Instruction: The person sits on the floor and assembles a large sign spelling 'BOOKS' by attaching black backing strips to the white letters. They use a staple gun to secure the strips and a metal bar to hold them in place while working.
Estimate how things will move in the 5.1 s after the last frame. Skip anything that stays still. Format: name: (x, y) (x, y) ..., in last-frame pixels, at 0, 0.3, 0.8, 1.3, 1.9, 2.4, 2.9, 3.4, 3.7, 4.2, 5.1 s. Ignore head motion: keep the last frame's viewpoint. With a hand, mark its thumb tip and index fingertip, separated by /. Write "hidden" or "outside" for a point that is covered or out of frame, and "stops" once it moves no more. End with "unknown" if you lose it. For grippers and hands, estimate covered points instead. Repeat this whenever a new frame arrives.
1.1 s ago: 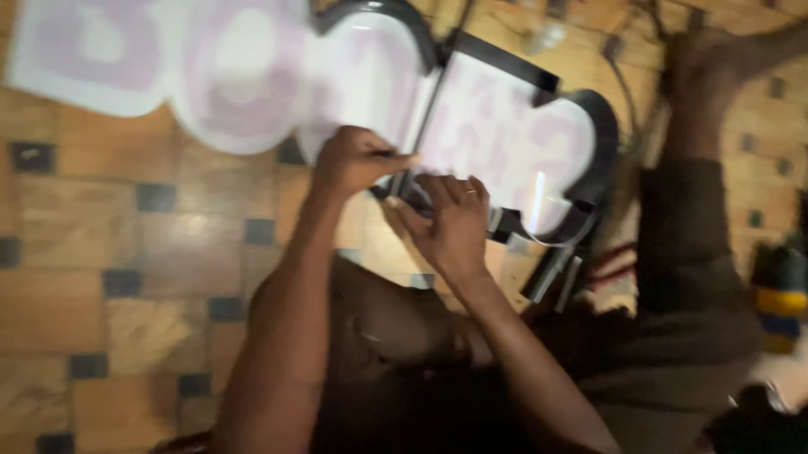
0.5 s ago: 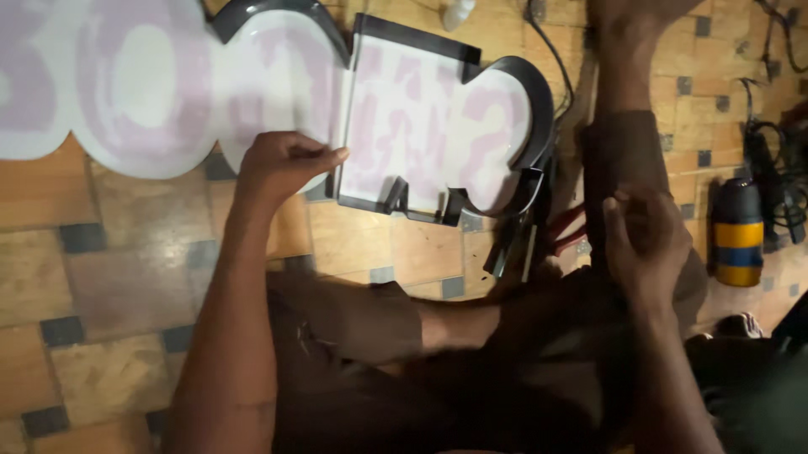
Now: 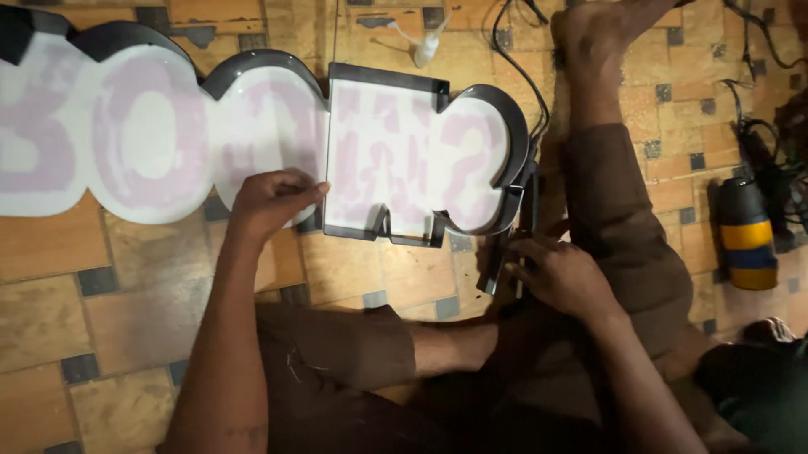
long bent black edging strip: (328, 158) (329, 151) (331, 149) (335, 149) (339, 147) (344, 142) (348, 145) (345, 152) (332, 147) stops
left hand: (324, 191)/(313, 196) (327, 187)/(314, 193) (331, 184)/(311, 187) (335, 183)/(317, 175) (347, 185)/(324, 173) (347, 181)/(332, 173) (339, 177)/(333, 175) (317, 194)/(323, 192) (322, 197)/(323, 196) (321, 197)/(320, 194) (318, 183)/(325, 176)
right hand: (510, 267)/(512, 246) (509, 269)/(509, 247) (510, 271)/(509, 253) (486, 272)/(487, 250) (323, 233)/(344, 222) (346, 234)/(350, 215) (372, 228)/(352, 212) (371, 234)/(349, 221) (358, 239)/(335, 225) (354, 230)/(342, 224) (361, 237)/(342, 223)

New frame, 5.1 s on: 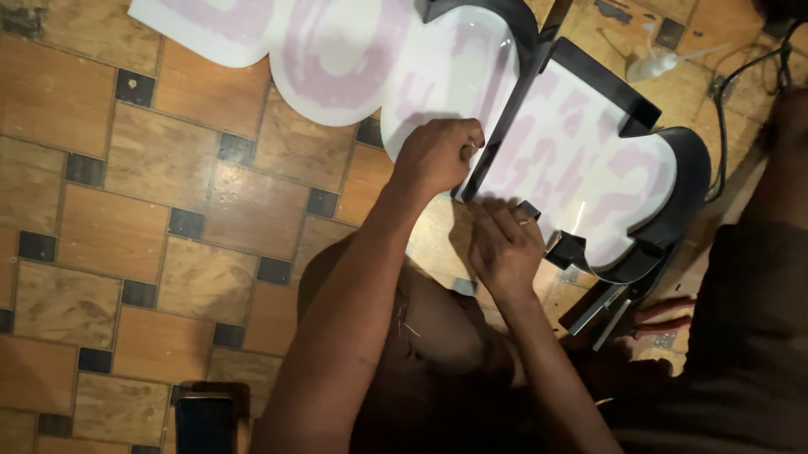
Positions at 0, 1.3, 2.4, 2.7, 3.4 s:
long bent black edging strip: (505, 124) (463, 153) (421, 118) (429, 116) (446, 127)
small white stick-like tool: hidden hidden (643, 408) (673, 410) (715, 330)
left hand: (460, 151)/(471, 147) (405, 204)/(396, 139) (424, 171)/(401, 111) (431, 175)/(409, 122) (449, 185)/(436, 140)
right hand: (483, 225)/(475, 204) (470, 291)/(459, 262) (641, 403)/(655, 402) (669, 412)/(671, 411) (695, 338)/(710, 328)

